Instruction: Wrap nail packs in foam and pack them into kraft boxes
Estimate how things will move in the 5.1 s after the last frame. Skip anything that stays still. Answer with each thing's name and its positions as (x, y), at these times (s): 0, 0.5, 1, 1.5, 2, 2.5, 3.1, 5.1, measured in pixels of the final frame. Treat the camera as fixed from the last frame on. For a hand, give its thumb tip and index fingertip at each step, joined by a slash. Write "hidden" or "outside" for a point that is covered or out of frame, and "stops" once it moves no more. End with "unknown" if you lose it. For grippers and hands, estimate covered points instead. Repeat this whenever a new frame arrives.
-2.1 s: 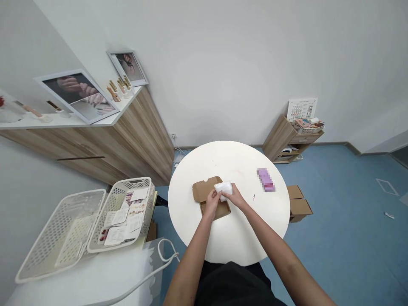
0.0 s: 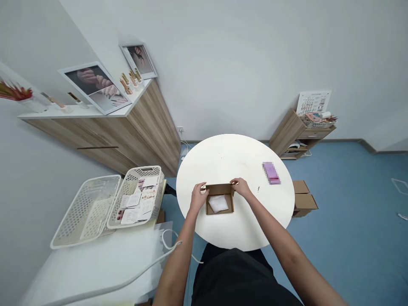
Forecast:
small kraft mailer box: (219, 199) (221, 205) (221, 206) (223, 202) (222, 203) (222, 203) (221, 203) (302, 181)
left hand: (207, 190)/(207, 183) (209, 215)/(211, 204) (214, 222)/(211, 206) (209, 208)/(208, 201) (210, 201)/(211, 201) (209, 205)/(209, 197) (212, 211)/(209, 200) (306, 190)/(298, 184)
right hand: (233, 186)/(230, 183) (237, 210)/(230, 200) (234, 218)/(230, 201) (238, 201)/(234, 194) (235, 198)/(232, 198) (236, 202)/(232, 195) (235, 208)/(232, 195) (315, 185)/(312, 180)

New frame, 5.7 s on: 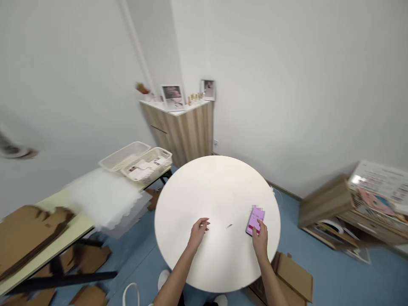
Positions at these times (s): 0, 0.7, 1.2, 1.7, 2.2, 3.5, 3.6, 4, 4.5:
clear hinged plastic case: hidden hidden hidden (110, 170) (95, 160) (164, 198) (171, 197) (194, 211) (173, 201)
left hand: (206, 222)/(209, 220) (97, 206)/(102, 204) (110, 182)/(113, 174) (110, 185)/(114, 174) (106, 175)/(99, 166) (172, 201)/(183, 196) (177, 201)/(187, 194) (191, 204)/(195, 209) (170, 199)/(173, 195)
right hand: (255, 227)/(256, 219) (140, 189)/(142, 184) (120, 164)/(118, 163) (119, 173)/(118, 174) (106, 162)/(110, 161) (176, 198)/(179, 194) (185, 200)/(188, 194) (207, 212)/(207, 216) (199, 203)/(203, 201)

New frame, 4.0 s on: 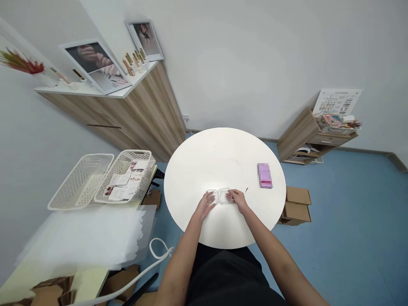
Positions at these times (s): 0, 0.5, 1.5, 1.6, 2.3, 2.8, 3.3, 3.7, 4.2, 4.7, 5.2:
clear hinged plastic case: (219, 196) (194, 198) (194, 198) (194, 198) (194, 198) (194, 198) (194, 198) (194, 198) (194, 198) (212, 197) (213, 196)
card of pink press-on nails: hidden hidden hidden hidden hidden (121, 176) (114, 194) (145, 185) (194, 194) (208, 197) (209, 198)
left hand: (208, 191)/(213, 192) (184, 198)/(185, 193) (131, 200)/(128, 191) (130, 200)/(128, 191) (115, 192)/(100, 186) (105, 199)/(112, 194) (93, 207)/(102, 202) (137, 195)/(131, 183) (195, 200)/(192, 186) (201, 202)/(209, 191) (205, 205)/(207, 191)
right hand: (229, 190)/(229, 193) (216, 186)/(216, 182) (137, 172)/(138, 166) (139, 172)/(141, 166) (113, 173)/(122, 173) (115, 173)/(124, 174) (111, 186)/(115, 188) (140, 180)/(147, 178) (194, 190)/(199, 191) (226, 200)/(226, 198) (224, 196)/(223, 194)

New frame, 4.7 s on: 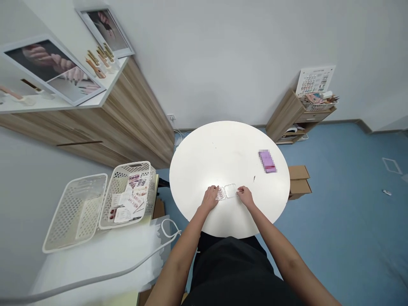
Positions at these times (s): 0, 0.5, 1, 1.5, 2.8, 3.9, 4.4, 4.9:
clear hinged plastic case: (226, 192) (226, 191) (230, 192) (229, 191) (231, 168) stops
card of pink press-on nails: (221, 194) (221, 194) (228, 192) (228, 191) (231, 168) stops
white foam sheet: hidden hidden hidden hidden (109, 269) (96, 289) (78, 302) (190, 203)
left hand: (215, 200)/(220, 187) (219, 202)/(217, 188) (224, 201)/(220, 187) (229, 206)/(229, 194) (152, 270)/(141, 266) (135, 293)/(140, 279) (128, 288)/(133, 277) (211, 220)/(217, 216)
right hand: (239, 192)/(238, 190) (236, 189)/(234, 187) (235, 191)/(229, 188) (238, 202)/(229, 193) (196, 206)/(187, 201) (147, 264)/(140, 262) (153, 239)/(143, 240) (229, 190)/(223, 191)

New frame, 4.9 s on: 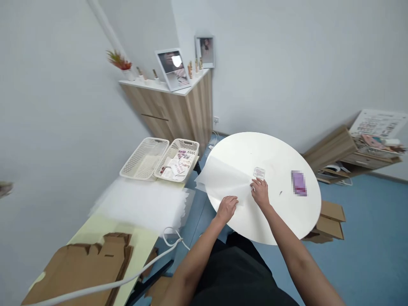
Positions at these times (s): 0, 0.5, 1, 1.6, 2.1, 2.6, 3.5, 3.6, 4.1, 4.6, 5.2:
clear hinged plastic case: (259, 173) (259, 173) (259, 173) (259, 173) (261, 171) (268, 168) (254, 198) (255, 198) (253, 197) hidden hidden
card of pink press-on nails: (259, 173) (259, 173) (259, 173) (259, 173) (261, 171) (268, 168) (254, 198) (255, 198) hidden hidden hidden
white foam sheet: (223, 181) (246, 182) (241, 176) (257, 176) (252, 173) (252, 173) (257, 191) (258, 189) stops
left hand: (233, 204)/(240, 203) (240, 203)/(244, 203) (232, 194)/(236, 194) (241, 200)/(246, 200) (242, 203)/(245, 195) (240, 200)/(244, 195) (246, 210)/(248, 209) (248, 205)/(249, 206) (244, 192)/(246, 188) (248, 203)/(255, 194) (252, 193)/(253, 191)
right hand: (255, 188)/(250, 187) (265, 202)/(260, 199) (250, 200)/(248, 198) (267, 198)/(262, 197) (263, 177)/(263, 168) (269, 173)/(273, 165) (257, 206)/(257, 195) (257, 210)/(259, 201) (260, 196)/(260, 198) (260, 199)/(258, 192) (260, 195)/(258, 192)

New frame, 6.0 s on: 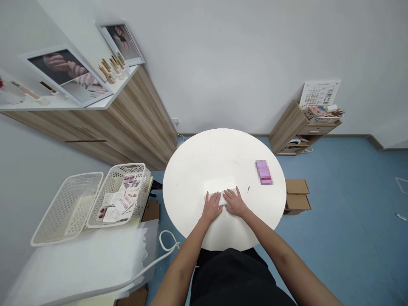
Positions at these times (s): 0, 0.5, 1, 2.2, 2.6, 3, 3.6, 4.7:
white foam sheet: (221, 194) (219, 189) (216, 184) (225, 186) (222, 186) (221, 187) (216, 196) (217, 211)
left hand: (221, 205)/(223, 194) (218, 192)/(218, 191) (213, 188)/(205, 178) (214, 187)/(215, 185) (219, 197)/(224, 188) (209, 199)/(209, 192) (218, 218)/(220, 202) (222, 224)/(219, 205)
right hand: (226, 204)/(221, 195) (224, 191)/(222, 190) (222, 186)/(224, 180) (230, 189)/(232, 187) (227, 191)/(224, 183) (228, 194)/(222, 186) (225, 203)/(219, 196) (225, 215)/(223, 216)

